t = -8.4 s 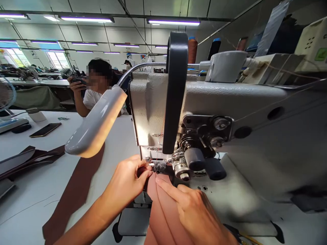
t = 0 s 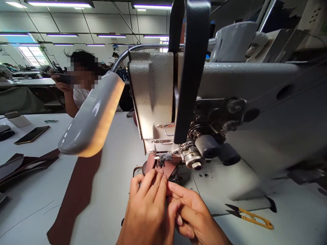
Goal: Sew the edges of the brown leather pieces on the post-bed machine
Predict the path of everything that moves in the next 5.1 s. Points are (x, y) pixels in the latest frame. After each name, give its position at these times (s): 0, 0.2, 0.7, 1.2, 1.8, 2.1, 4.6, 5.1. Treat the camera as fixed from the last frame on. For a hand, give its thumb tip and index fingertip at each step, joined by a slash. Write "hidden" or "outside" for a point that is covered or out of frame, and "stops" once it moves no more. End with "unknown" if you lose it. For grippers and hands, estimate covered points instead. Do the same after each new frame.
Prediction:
brown leather panel with grey backing: (166, 169) (166, 169) (160, 170) (157, 168) (156, 169) (155, 170) (149, 162) (149, 162)
brown leather panel with grey backing: hidden hidden hidden hidden hidden hidden (113, 230) outside
brown leather panel with grey backing: hidden hidden hidden hidden hidden hidden outside (31, 219)
left hand: (169, 199)/(172, 180) (162, 195)/(169, 176) (155, 189)/(168, 180) (154, 182)/(164, 175) (153, 172)/(160, 170) (154, 172)/(161, 172) outside/(14, 241) outside/(119, 223)
right hand: (166, 203)/(156, 184) (169, 190)/(156, 185) (169, 177)/(164, 171) (164, 176)/(165, 164) (160, 176)/(162, 167) (159, 175)/(161, 167) outside/(117, 219) outside/(107, 235)

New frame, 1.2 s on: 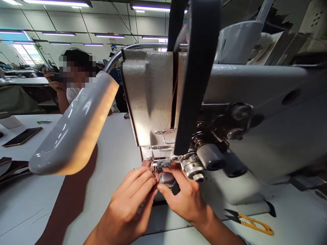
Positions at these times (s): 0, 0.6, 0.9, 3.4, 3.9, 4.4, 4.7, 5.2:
brown leather panel with grey backing: (155, 174) (154, 175) (153, 176) (147, 167) stops
brown leather panel with grey backing: hidden hidden hidden (106, 244) outside outside outside (166, 242)
brown leather panel with grey backing: hidden hidden hidden outside (16, 231) stops
left hand: (152, 191)/(162, 184) (151, 179)/(158, 177) (151, 179)/(160, 179) outside outside/(112, 238) outside outside (161, 194)/(159, 201)
right hand: (162, 183)/(164, 170) (158, 183)/(160, 173) (157, 182)/(159, 173) outside/(111, 231) outside outside outside (169, 209)/(165, 190)

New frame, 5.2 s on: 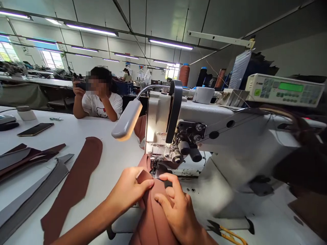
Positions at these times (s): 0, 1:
brown leather panel with grey backing: (153, 218) (157, 198)
left hand: (154, 181)/(152, 188) (147, 167)/(146, 171)
right hand: (158, 197)/(158, 183) (167, 176)/(154, 173)

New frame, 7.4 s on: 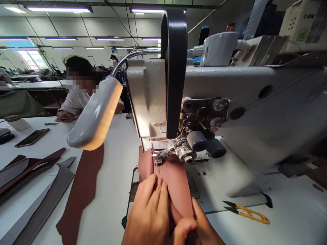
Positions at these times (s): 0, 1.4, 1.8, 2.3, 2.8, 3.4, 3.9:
brown leather panel with grey backing: (173, 187) (163, 166) (157, 174) (157, 168) (156, 164) (154, 168) (144, 150)
left hand: (181, 220)/(168, 184) (162, 196)/(165, 177) (157, 192)/(164, 182) (154, 182)/(162, 174) (151, 170)/(157, 169) (153, 165)/(157, 169) (150, 169)/(157, 175)
right hand: (171, 211)/(165, 197) (170, 191)/(165, 179) (167, 177)/(160, 175) (164, 173)/(162, 167) (158, 173)/(165, 158) (156, 174)/(161, 158) (156, 176)/(163, 160)

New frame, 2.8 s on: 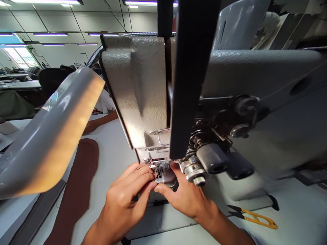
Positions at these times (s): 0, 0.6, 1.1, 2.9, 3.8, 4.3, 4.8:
brown leather panel with grey backing: (155, 174) (153, 178) (140, 157) (140, 171) stops
brown leather panel with grey backing: (33, 218) (33, 218) (33, 218) outside outside outside outside
left hand: (150, 182)/(157, 181) (152, 177)/(157, 181) (148, 181)/(156, 188) outside outside unknown

